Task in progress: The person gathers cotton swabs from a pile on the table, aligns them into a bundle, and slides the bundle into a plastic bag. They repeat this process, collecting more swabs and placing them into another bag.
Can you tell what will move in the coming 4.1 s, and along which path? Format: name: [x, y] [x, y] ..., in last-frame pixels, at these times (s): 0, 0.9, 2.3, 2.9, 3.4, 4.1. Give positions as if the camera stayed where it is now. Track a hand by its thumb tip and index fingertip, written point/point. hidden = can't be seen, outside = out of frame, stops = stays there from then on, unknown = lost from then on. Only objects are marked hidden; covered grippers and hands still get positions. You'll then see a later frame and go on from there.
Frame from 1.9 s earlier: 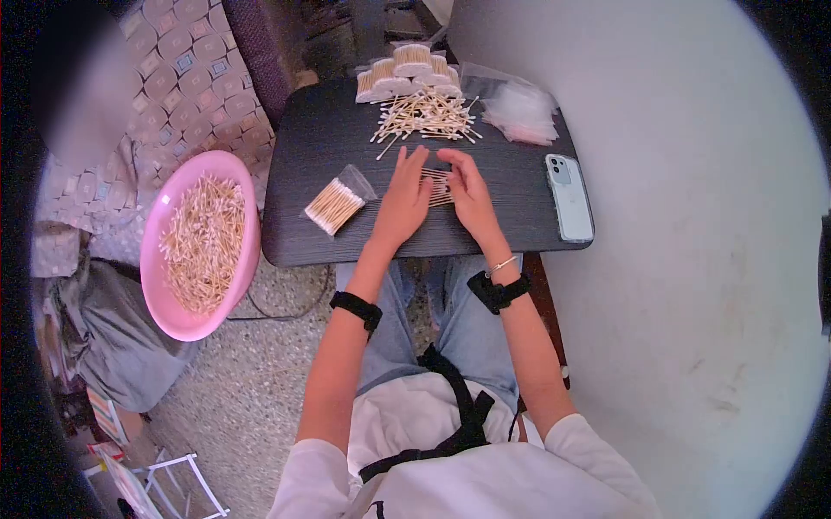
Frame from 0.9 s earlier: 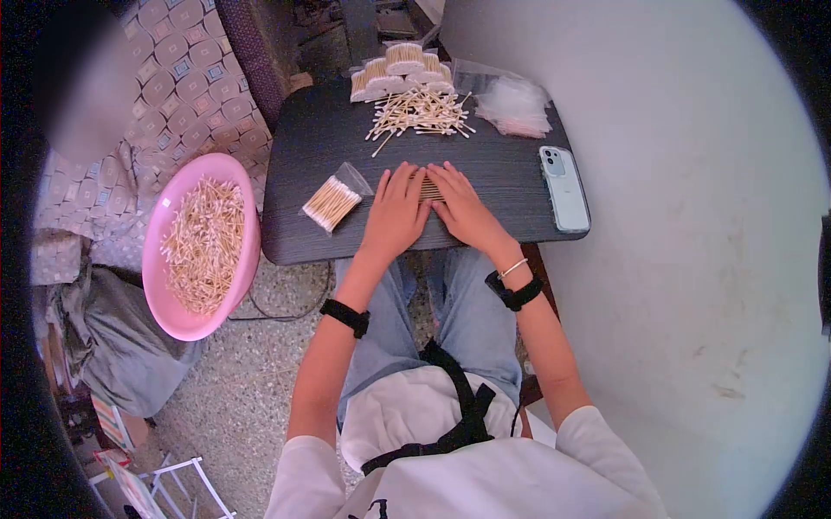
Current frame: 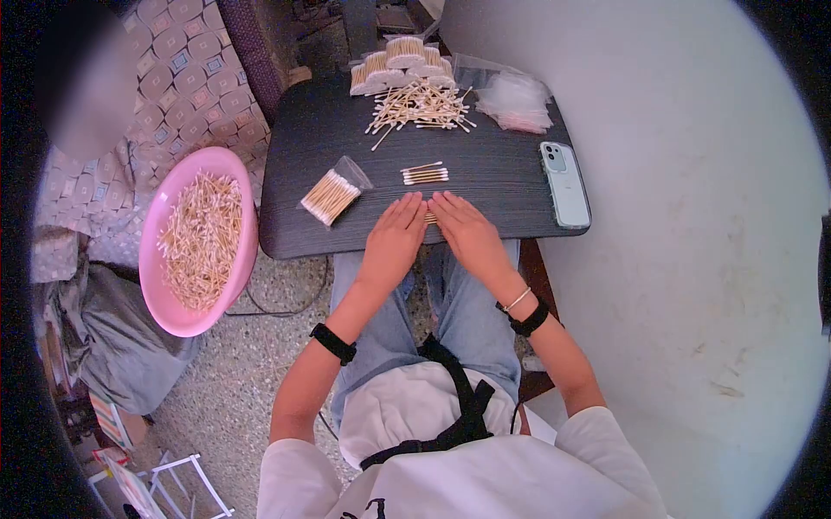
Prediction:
larger bundle of cotton swabs: [430, 217] [434, 221] hidden [439, 295] [416, 291] [424, 291]
left hand: [422, 226]/[422, 203] [423, 226]/[421, 220] [435, 270]/[440, 275] [434, 269]/[439, 260] [406, 246]/[423, 235] [427, 276]/[411, 281]
right hand: [442, 227]/[432, 202] [440, 226]/[441, 218] [432, 291]/[429, 308] [442, 254]/[423, 266] [424, 291]/[427, 302] [427, 290]/[427, 316]

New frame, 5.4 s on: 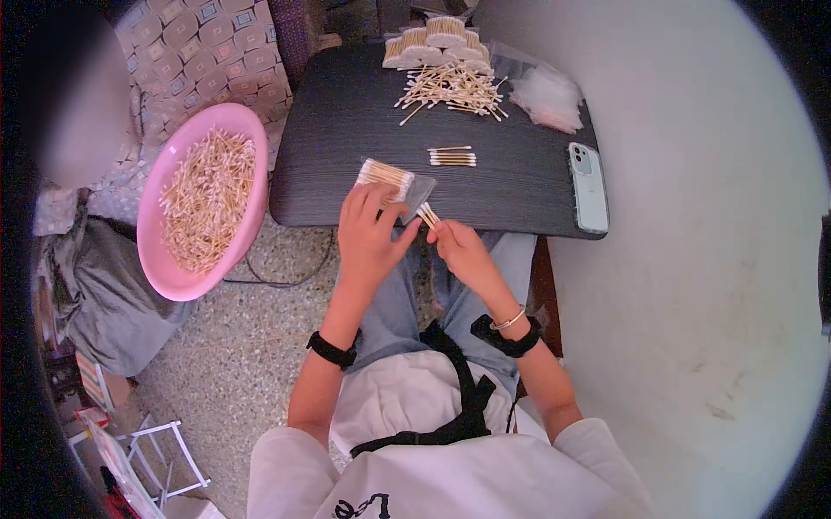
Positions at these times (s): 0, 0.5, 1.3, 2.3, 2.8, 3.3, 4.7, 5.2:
larger bundle of cotton swabs: [431, 219] [416, 224] [403, 214] hidden hidden hidden hidden hidden
left hand: [411, 220]/[401, 210] [399, 219]/[395, 209] [399, 225]/[396, 216] [403, 225]/[403, 217] [387, 216]/[388, 202] [377, 196]/[382, 184] [379, 204]/[388, 174] unknown
right hand: [436, 223]/[430, 241] [422, 227]/[417, 250] [406, 212]/[410, 232] [413, 215]/[422, 220] [407, 205]/[417, 211] [409, 208]/[415, 211] [410, 218]/[415, 216] [406, 210]/[413, 205]

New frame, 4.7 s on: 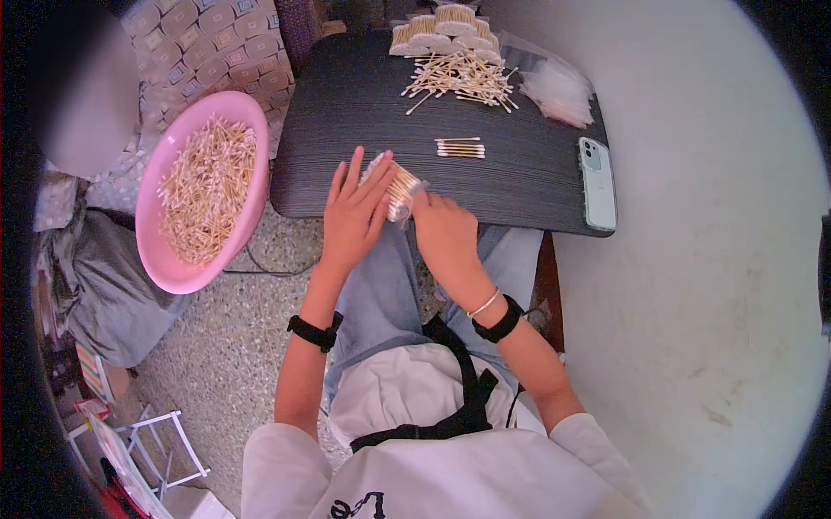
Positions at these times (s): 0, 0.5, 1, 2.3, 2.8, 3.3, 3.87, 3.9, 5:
right hand: [416, 210]/[421, 208] [412, 202]/[419, 197] [411, 202]/[415, 199] [410, 197]/[427, 183] [408, 203]/[420, 178] [416, 204]/[420, 181] [413, 200]/[420, 183] [413, 200]/[420, 183] [407, 196]/[427, 182]

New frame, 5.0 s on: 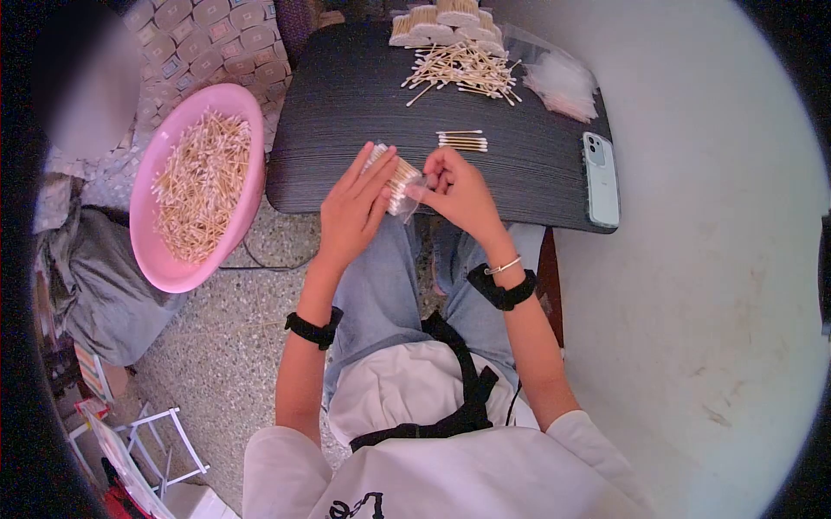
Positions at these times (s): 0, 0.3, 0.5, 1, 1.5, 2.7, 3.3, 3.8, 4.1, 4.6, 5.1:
left hand: [388, 190]/[396, 157] [393, 186]/[383, 144] stops
right hand: [407, 191]/[428, 176] [418, 192]/[437, 191] [414, 191]/[421, 184] [413, 189]/[419, 185] [405, 189]/[412, 186] [410, 193]/[414, 184] [408, 201]/[413, 195] [408, 195]/[415, 187] [403, 198]/[408, 188] [398, 197]/[405, 194] [426, 177]/[436, 166]

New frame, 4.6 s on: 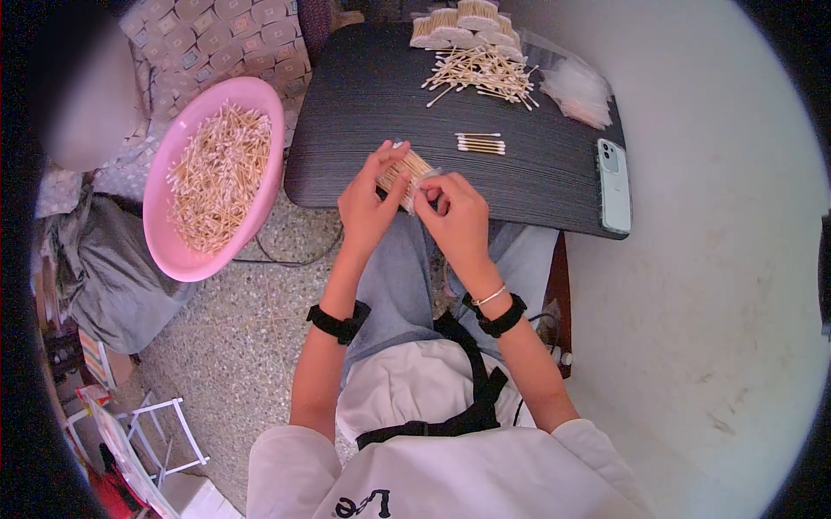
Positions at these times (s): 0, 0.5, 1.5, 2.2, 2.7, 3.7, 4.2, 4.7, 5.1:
clear zip bag of cotton swabs: [408, 176] [410, 179] [440, 186] [457, 178] [461, 183] [451, 221] [453, 218] [450, 220] [448, 207]
left hand: [406, 174]/[399, 155] [407, 172]/[398, 152] [438, 190]/[427, 164] [446, 170]/[445, 162] [450, 164]/[450, 160] [439, 168]/[440, 173] [436, 166]/[434, 174] [431, 164]/[435, 175] [449, 193]/[449, 182]
right hand: [417, 195]/[424, 192] [446, 177]/[456, 167] [454, 181]/[447, 163] [457, 174]/[458, 157] [471, 175]/[459, 162] [470, 185]/[467, 188] [471, 179]/[467, 183] [474, 182]/[464, 189] [464, 188]/[455, 180]

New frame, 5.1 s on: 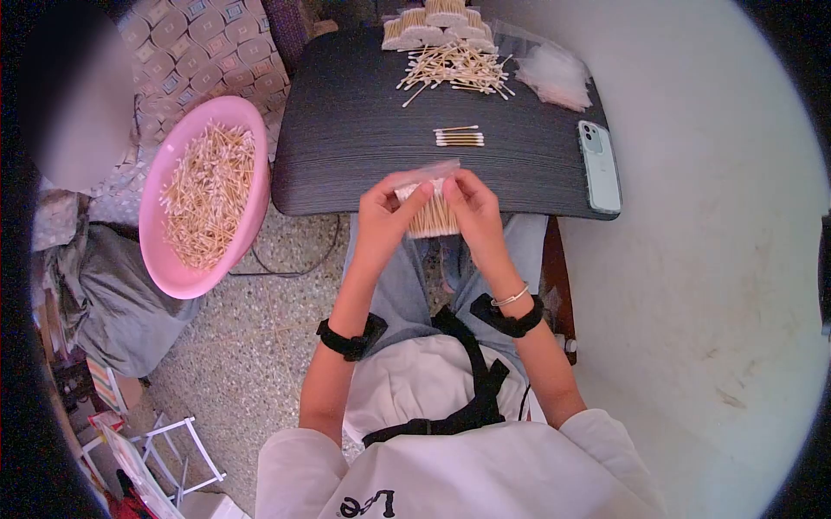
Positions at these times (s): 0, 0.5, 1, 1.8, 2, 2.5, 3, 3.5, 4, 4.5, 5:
clear zip bag of cotton swabs: [430, 202] [428, 177] [400, 169] [405, 167] [404, 167] [396, 167] stops
small bundle of cotton swabs: [458, 136] [458, 136] [458, 137] [463, 149] [462, 149] [484, 172] [486, 179] [487, 187] [488, 194] [477, 231] [465, 241]
left hand: [429, 189]/[428, 178] [431, 178]/[431, 161] [386, 141]/[392, 147] [383, 128]/[398, 144] [385, 131]/[383, 133] [474, 184]/[473, 155] [477, 197]/[477, 164] [473, 192]/[470, 182] [474, 205]/[474, 193] [463, 236]/[471, 222] [456, 242]/[464, 234]
right hand: [444, 183]/[434, 176] [439, 168]/[432, 158] [461, 158]/[459, 127] [472, 154]/[474, 151] [470, 157]/[475, 152] [491, 177]/[494, 170] [495, 189]/[490, 172] [491, 193]/[493, 181] [496, 202]/[494, 187] [487, 238]/[482, 232] [474, 245]/[473, 248]

